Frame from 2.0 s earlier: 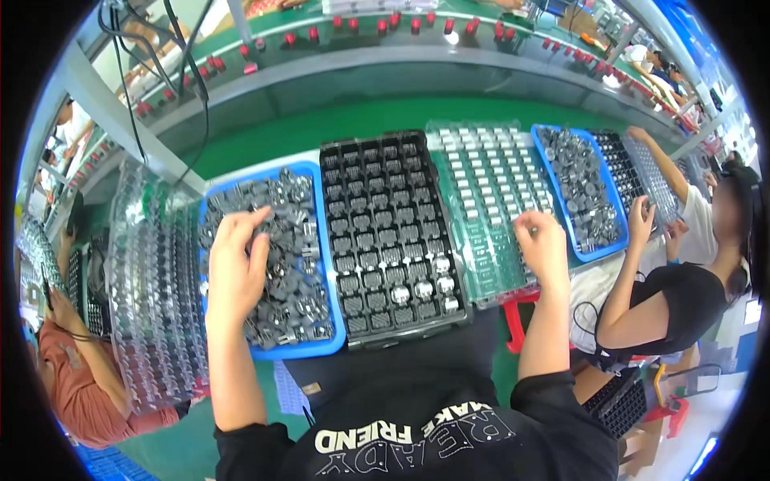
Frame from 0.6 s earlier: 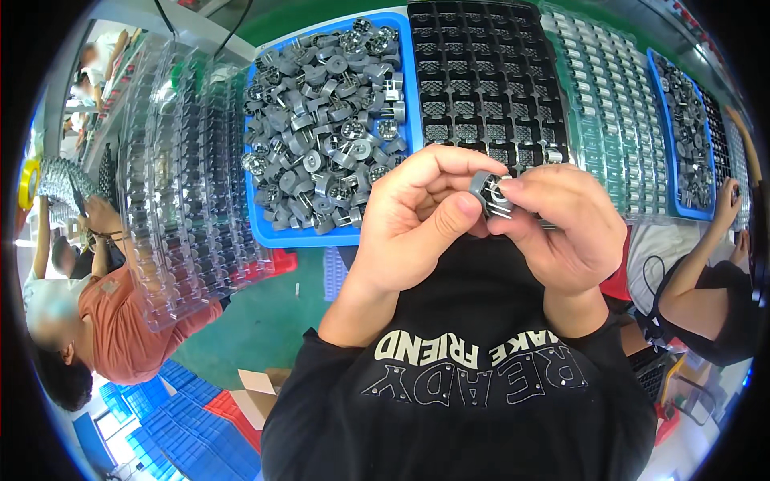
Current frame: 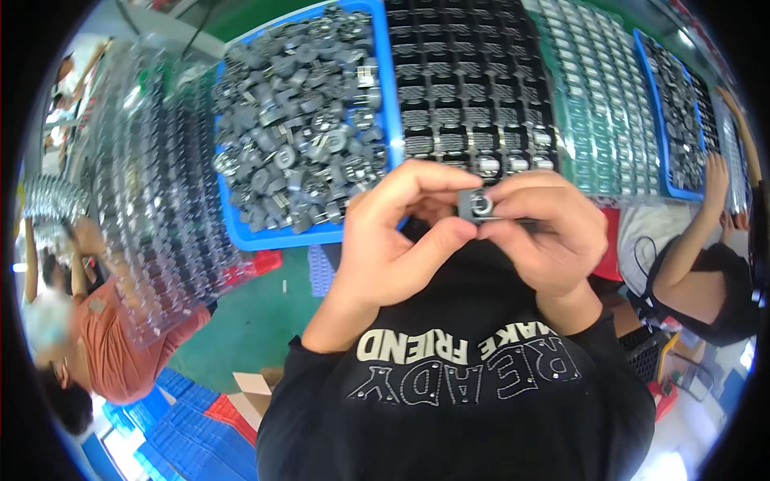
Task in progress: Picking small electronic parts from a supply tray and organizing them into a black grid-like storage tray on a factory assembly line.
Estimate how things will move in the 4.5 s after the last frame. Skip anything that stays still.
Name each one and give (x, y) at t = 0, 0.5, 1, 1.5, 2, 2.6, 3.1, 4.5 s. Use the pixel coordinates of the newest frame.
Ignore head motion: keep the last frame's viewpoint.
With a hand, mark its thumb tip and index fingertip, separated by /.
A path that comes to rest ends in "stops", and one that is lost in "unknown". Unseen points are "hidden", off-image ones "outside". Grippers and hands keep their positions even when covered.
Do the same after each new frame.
gray round plastic part with pins: (474, 204) (545, 115) stops
small silver metal cylinder: (482, 203) (520, 150) (542, 115) stops
gray round plastic part with pins: hidden hidden (305, 137) (316, 115) (450, 152) (467, 182) (517, 167) (495, 195)
small silver metal cylinder: hidden hidden hidden hidden (513, 160) (483, 173) (522, 166) (498, 195)
left hand: (474, 219)/(470, 178) (330, 159)/(328, 135) (306, 136)/(299, 136) (324, 119)/(331, 85) (444, 164)/(448, 108) (467, 202)/(463, 143) (412, 180)/(413, 131) (430, 119)/(444, 79)
right hand: (477, 224)/(499, 206) (559, 119)/(561, 111) (620, 144)/(631, 138) (631, 141)/(626, 131) (514, 170)/(523, 138) (470, 207)/(489, 171) (528, 187)/(534, 179) (611, 145)/(611, 130)

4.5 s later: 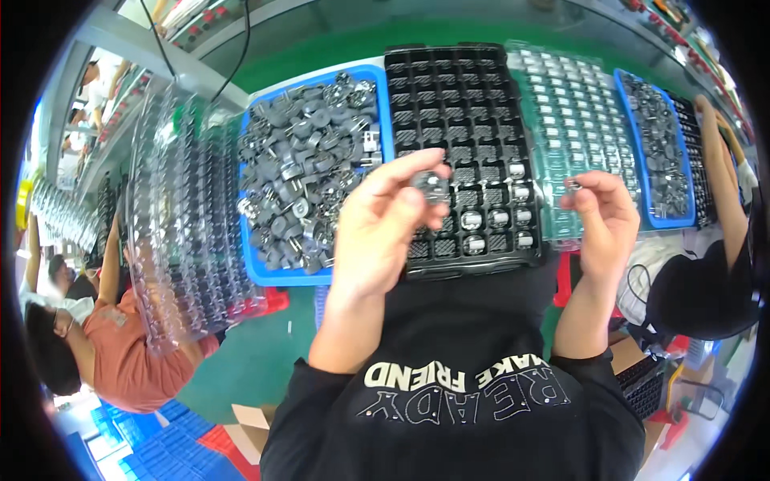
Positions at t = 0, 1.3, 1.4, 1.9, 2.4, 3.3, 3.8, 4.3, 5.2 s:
gray round plastic part with pins: (430, 188) (503, 242) (501, 242) (495, 243) stops
small silver metal cylinder: (573, 185) hidden hidden (497, 243) stops
gray round plastic part with pins: hidden hidden hidden (336, 202) (392, 214) (440, 224) (416, 233) (416, 241) (417, 245)
small silver metal cylinder: hidden hidden hidden hidden (593, 152) (449, 221) (424, 230) (426, 238) (426, 239)
left hand: (410, 189)/(425, 152) (357, 190)/(354, 167) (352, 188)/(351, 169) (348, 207)/(335, 187) (385, 225)/(390, 177) (435, 239)/(439, 191) (414, 247)/(419, 201) (414, 256)/(420, 209) (426, 255)/(423, 217)
right hand: (577, 190)/(577, 176) (517, 248)/(518, 243) (510, 251)/(509, 244) (571, 156)/(582, 149) (577, 152)/(580, 147) (449, 247)/(460, 214) (428, 254)/(439, 219) (427, 256)/(437, 223) (437, 254)/(446, 231)

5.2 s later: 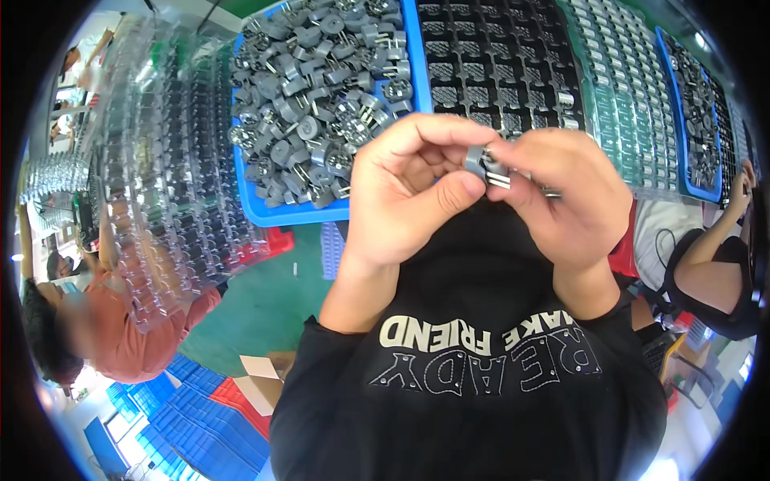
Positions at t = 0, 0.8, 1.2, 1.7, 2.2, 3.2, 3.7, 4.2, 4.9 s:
gray round plastic part with pins: (482, 164) (548, 122) (540, 121) stops
small silver metal cylinder: (493, 158) (532, 129) (544, 121) stops
gray round plastic part with pins: hidden hidden (338, 138) (360, 117) (463, 142) (485, 171) (492, 176) (484, 176) (484, 176)
small silver metal cylinder: hidden hidden hidden (652, 110) (575, 144) (496, 166) (497, 174) (486, 176) (486, 176)
left hand: (482, 181)/(481, 131) (355, 145)/(352, 119) (351, 139)/(346, 115) (393, 134)/(379, 87) (454, 150)/(459, 104) (476, 174)/(484, 138) (359, 144)/(329, 104) (335, 113)/(322, 90) (360, 118)/(354, 76)
right hand: (494, 181)/(511, 151) (569, 132)/(572, 127) (628, 104)/(640, 98) (644, 111)/(642, 100) (579, 150)/(582, 122) (484, 193)/(502, 159) (508, 182)/(513, 174) (565, 140)/(566, 122) (609, 90)/(604, 75)

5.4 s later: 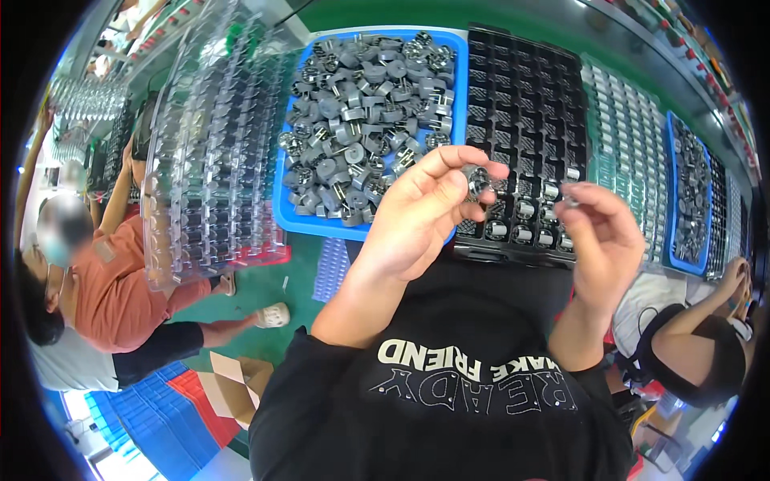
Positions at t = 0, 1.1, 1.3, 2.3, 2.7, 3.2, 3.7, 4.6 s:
gray round plastic part with pins: (474, 182) (495, 213) (500, 207) (472, 229) hidden hidden hidden hidden
small silver metal cylinder: (569, 200) (510, 209) (510, 203) hidden hidden hidden hidden hidden
gray round plastic part with pins: hidden hidden hidden hidden (370, 144) (426, 134) (481, 176) (538, 161)
small silver metal cylinder: hidden hidden hidden hidden hidden (598, 153) (494, 172) (544, 160)
left hand: (458, 171)/(479, 153) (496, 232)/(491, 170) (498, 226)/(493, 171) (374, 134)/(361, 131) (373, 139)/(369, 129) (415, 148)/(424, 104) (472, 190)/(475, 138) (393, 177)/(388, 139)
right hand: (571, 210)/(574, 190) (498, 233)/(521, 204) (500, 227)/(522, 207) (609, 144)/(620, 140) (612, 152)/(614, 147) (601, 162)/(601, 146) (485, 203)/(506, 166) (542, 175)/(549, 168)

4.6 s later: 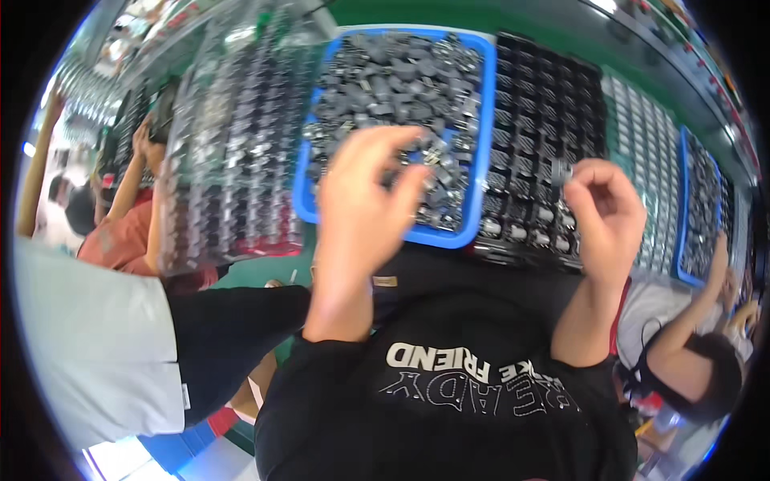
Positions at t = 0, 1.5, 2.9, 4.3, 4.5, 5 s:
gray round plastic part with pins: (562, 174) hidden hidden hidden hidden (499, 206)
gray round plastic part with pins: hidden hidden (493, 176) (495, 203) (547, 197) (519, 198)
small silver metal cylinder: hidden hidden (542, 190) (512, 203) (515, 205) (520, 208)
left hand: (423, 180)/(421, 142) (403, 150)/(401, 148) (488, 194)/(493, 143) (491, 209)/(489, 167) (530, 215)/(536, 184) (409, 193)/(409, 172)
right hand: (565, 188)/(571, 182) (626, 155)/(627, 144) (545, 209)/(554, 184) (492, 221)/(517, 188) (552, 206)/(564, 199) (530, 204)/(533, 197)

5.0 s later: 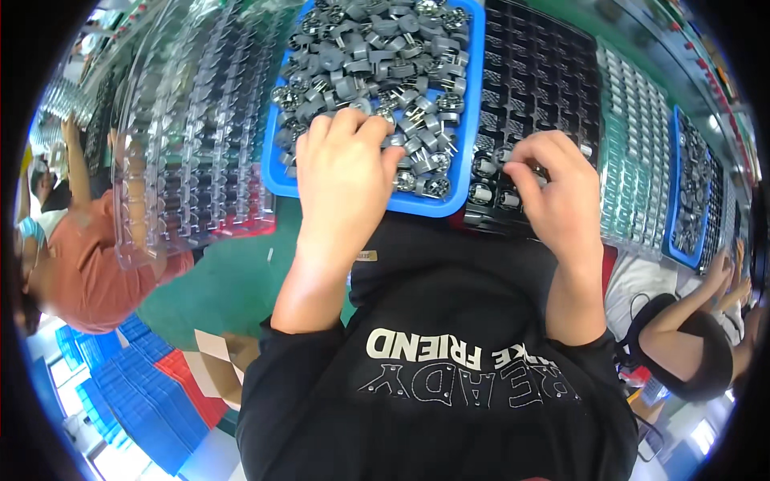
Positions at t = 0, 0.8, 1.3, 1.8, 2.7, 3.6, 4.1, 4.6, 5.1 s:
gray round plastic part with pins: (510, 160) (516, 177) (516, 177) (516, 177) (516, 177) (516, 177) hidden hidden hidden
gray round plastic part with pins: hidden (419, 114) (497, 144) (549, 166) (549, 156) stops
small silver metal cylinder: hidden hidden (635, 145) (529, 169) hidden (546, 156) stops
gray round plastic part with pins: hidden hidden hidden hidden hidden (393, 182) (513, 173) (528, 172) (520, 180)
small silver metal cylinder: hidden hidden hidden hidden hidden hidden (568, 178) (557, 178) (531, 181)
left hand: (386, 156)/(386, 132) (397, 131)/(403, 89) (472, 158)/(482, 112) (524, 184)/(530, 136) (360, 190)/(353, 174) (397, 195)/(395, 159) (512, 173)/(542, 159) (525, 185)/(527, 139) (518, 190)/(516, 150)
right hand: (521, 167)/(526, 160) (632, 152)/(639, 155) (633, 155)/(634, 144) (526, 196)/(548, 163) (553, 166)/(555, 161) (635, 144)/(637, 136) (561, 189)/(574, 165) (551, 186)/(571, 158) (514, 211)/(542, 174)

